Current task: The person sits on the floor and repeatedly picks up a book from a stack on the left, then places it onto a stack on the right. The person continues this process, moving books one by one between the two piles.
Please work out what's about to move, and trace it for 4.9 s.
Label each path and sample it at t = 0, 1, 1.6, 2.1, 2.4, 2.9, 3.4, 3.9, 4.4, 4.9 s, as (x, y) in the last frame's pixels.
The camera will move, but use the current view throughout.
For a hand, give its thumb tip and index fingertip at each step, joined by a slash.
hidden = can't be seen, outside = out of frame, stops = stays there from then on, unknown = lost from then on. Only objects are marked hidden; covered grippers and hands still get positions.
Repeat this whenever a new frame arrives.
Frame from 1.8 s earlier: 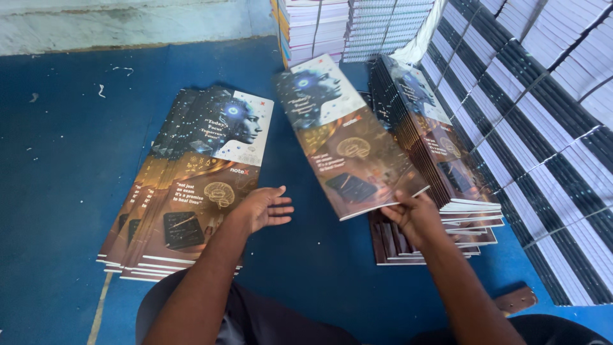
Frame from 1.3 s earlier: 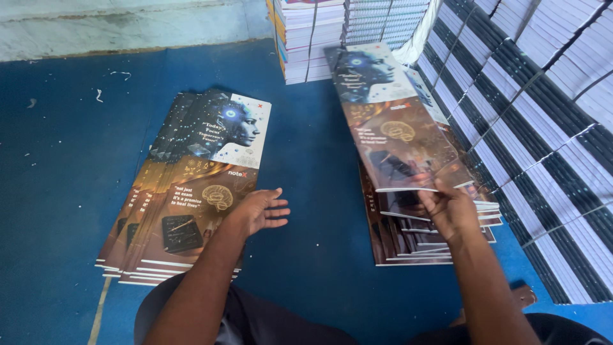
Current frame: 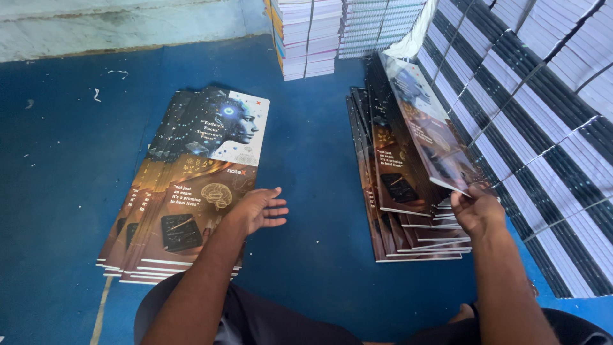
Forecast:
notebook with robot face and brain cover: (215, 171) (215, 171) (215, 171) (215, 171) (212, 173) (227, 171) (250, 158) (267, 154) (279, 158) (286, 156)
left hand: (280, 188)/(276, 192) (278, 189)/(274, 192) (239, 193)/(230, 186) (195, 215)/(161, 197) (191, 215)/(156, 199) (204, 204)/(186, 184) (232, 191)/(231, 189) (265, 185)/(266, 185) (273, 183)/(282, 186) (280, 179)/(288, 184)
right hand: (473, 187)/(472, 184) (495, 184)/(488, 180) (419, 179)/(421, 169) (403, 187)/(405, 174) (403, 188)/(405, 174) (402, 188)/(404, 175) (399, 190)/(400, 177) (397, 190)/(399, 176) (385, 193)/(387, 183) (374, 186)/(358, 203)

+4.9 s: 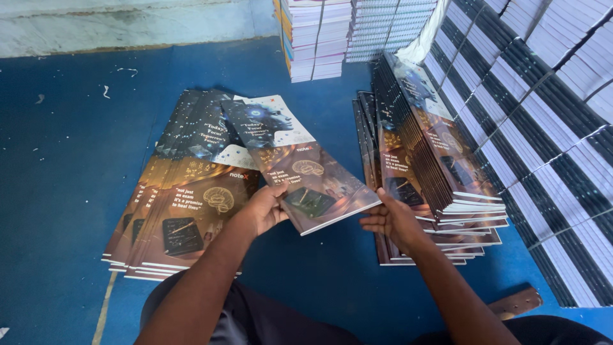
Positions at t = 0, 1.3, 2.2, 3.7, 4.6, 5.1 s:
notebook with robot face and brain cover: (294, 156) (359, 125) (426, 117) (441, 124) stops
left hand: (287, 180)/(295, 185) (292, 184)/(287, 188) (293, 186)/(286, 190) (292, 187)/(287, 192) (291, 187)/(286, 192) (275, 183)/(270, 182)
right hand: (381, 189)/(364, 206) (417, 187)/(419, 184) (477, 182)/(471, 177) (505, 187)/(496, 184) (449, 179)/(452, 166) (422, 186)/(427, 171)

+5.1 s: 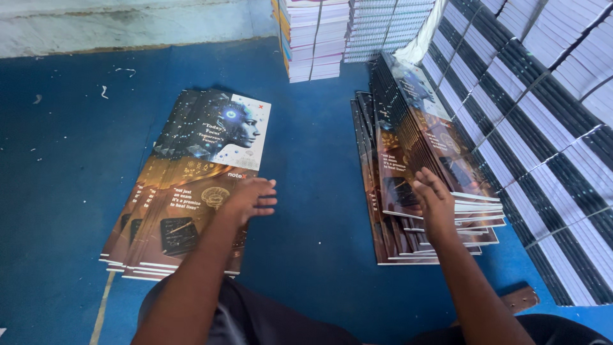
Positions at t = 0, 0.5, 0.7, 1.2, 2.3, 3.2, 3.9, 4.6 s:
notebook with robot face and brain cover: (213, 172) (213, 172) (213, 172) (215, 172) (253, 162) (281, 157) (282, 157) (292, 160)
left hand: (273, 182)/(268, 182) (230, 189)/(220, 180) (210, 197)/(192, 183) (200, 215)/(163, 190) (229, 187)/(230, 186) (267, 181)/(270, 181) (268, 182)/(273, 181) (280, 185)/(284, 182)
right hand: (420, 185)/(424, 170) (414, 189)/(419, 173) (411, 190)/(416, 174) (400, 195)/(405, 177) (400, 194)/(404, 179) (397, 192)/(402, 179) (397, 193)/(404, 179) (393, 191)/(392, 182)

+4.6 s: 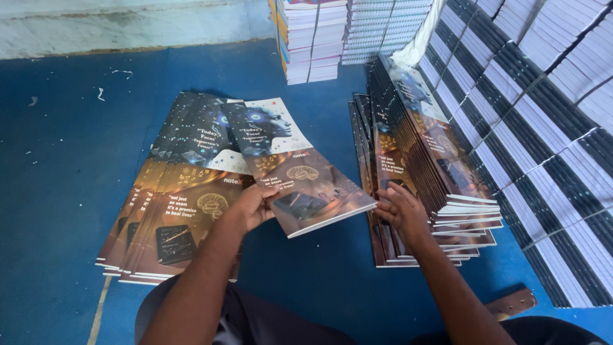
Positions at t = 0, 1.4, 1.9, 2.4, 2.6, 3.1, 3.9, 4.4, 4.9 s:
notebook with robot face and brain cover: (289, 161) (303, 165) (338, 138) (388, 117) (402, 115) (420, 118) (429, 122) (436, 123) (436, 124)
left hand: (278, 187)/(282, 183) (290, 194)/(296, 190) (288, 190)/(286, 191) stops
right hand: (391, 192)/(390, 183) (365, 211)/(364, 212) (396, 197)/(390, 200) (435, 184)/(428, 184) (448, 182)/(443, 182) (469, 181)/(461, 177) (484, 183)/(479, 181) (490, 187)/(481, 184) (499, 184)/(489, 179)

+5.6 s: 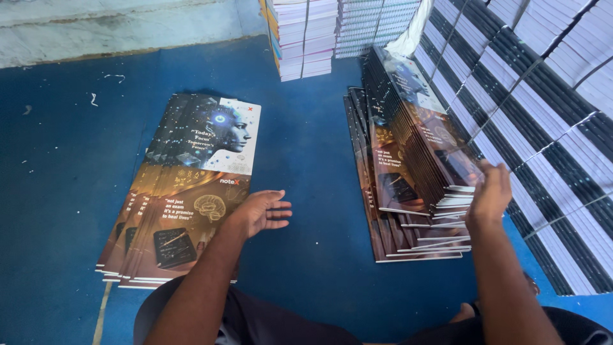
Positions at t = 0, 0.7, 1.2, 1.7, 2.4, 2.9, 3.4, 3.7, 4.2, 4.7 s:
notebook with robot face and brain cover: (204, 177) (204, 177) (204, 177) (204, 177) (229, 177) (261, 164) (278, 163) (284, 164) (289, 166) (311, 151)
left hand: (284, 191)/(281, 194) (279, 192)/(278, 193) (247, 184)/(245, 186) (199, 205)/(172, 195) (202, 207)/(189, 198) (247, 190)/(249, 187) (267, 185)/(272, 179) (274, 187)/(277, 179) (282, 186)/(283, 182) (279, 185)/(282, 189)
right hand: (488, 166)/(495, 159) (396, 183)/(416, 161) (382, 192)/(401, 170) (380, 196)/(396, 174) (381, 194)/(397, 173) (381, 192)/(397, 173) (376, 193)/(381, 182) (363, 201)/(356, 210) (358, 209)/(353, 215) (374, 200)/(373, 200)

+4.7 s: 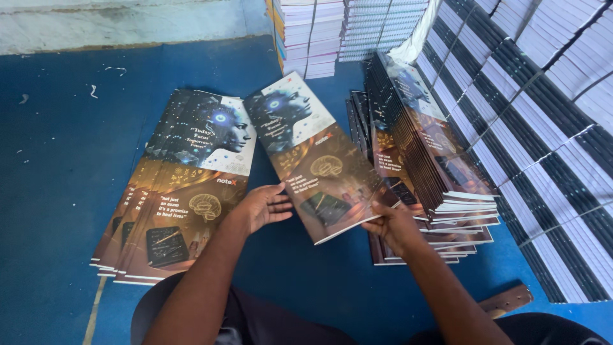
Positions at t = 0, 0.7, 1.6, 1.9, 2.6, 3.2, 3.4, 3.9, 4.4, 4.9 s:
notebook with robot face and brain cover: (315, 151) (359, 123) (416, 117) (426, 121) (433, 123) stops
left hand: (282, 184)/(285, 188) (284, 184)/(282, 185) (285, 186)/(281, 187) (285, 187)/(280, 189) (285, 186)/(280, 189) (284, 187)/(279, 190) (284, 187)/(279, 190) (284, 187)/(279, 190) (277, 187)/(275, 188) (253, 185)/(248, 190)
right hand: (376, 202)/(375, 202) (413, 187)/(412, 189) (457, 183)/(450, 180) (467, 185)/(458, 181) (486, 185)/(482, 186) (505, 186)/(498, 192) (505, 188)/(495, 186) (470, 176)/(470, 167) (407, 191)/(410, 175) (398, 192)/(398, 180)

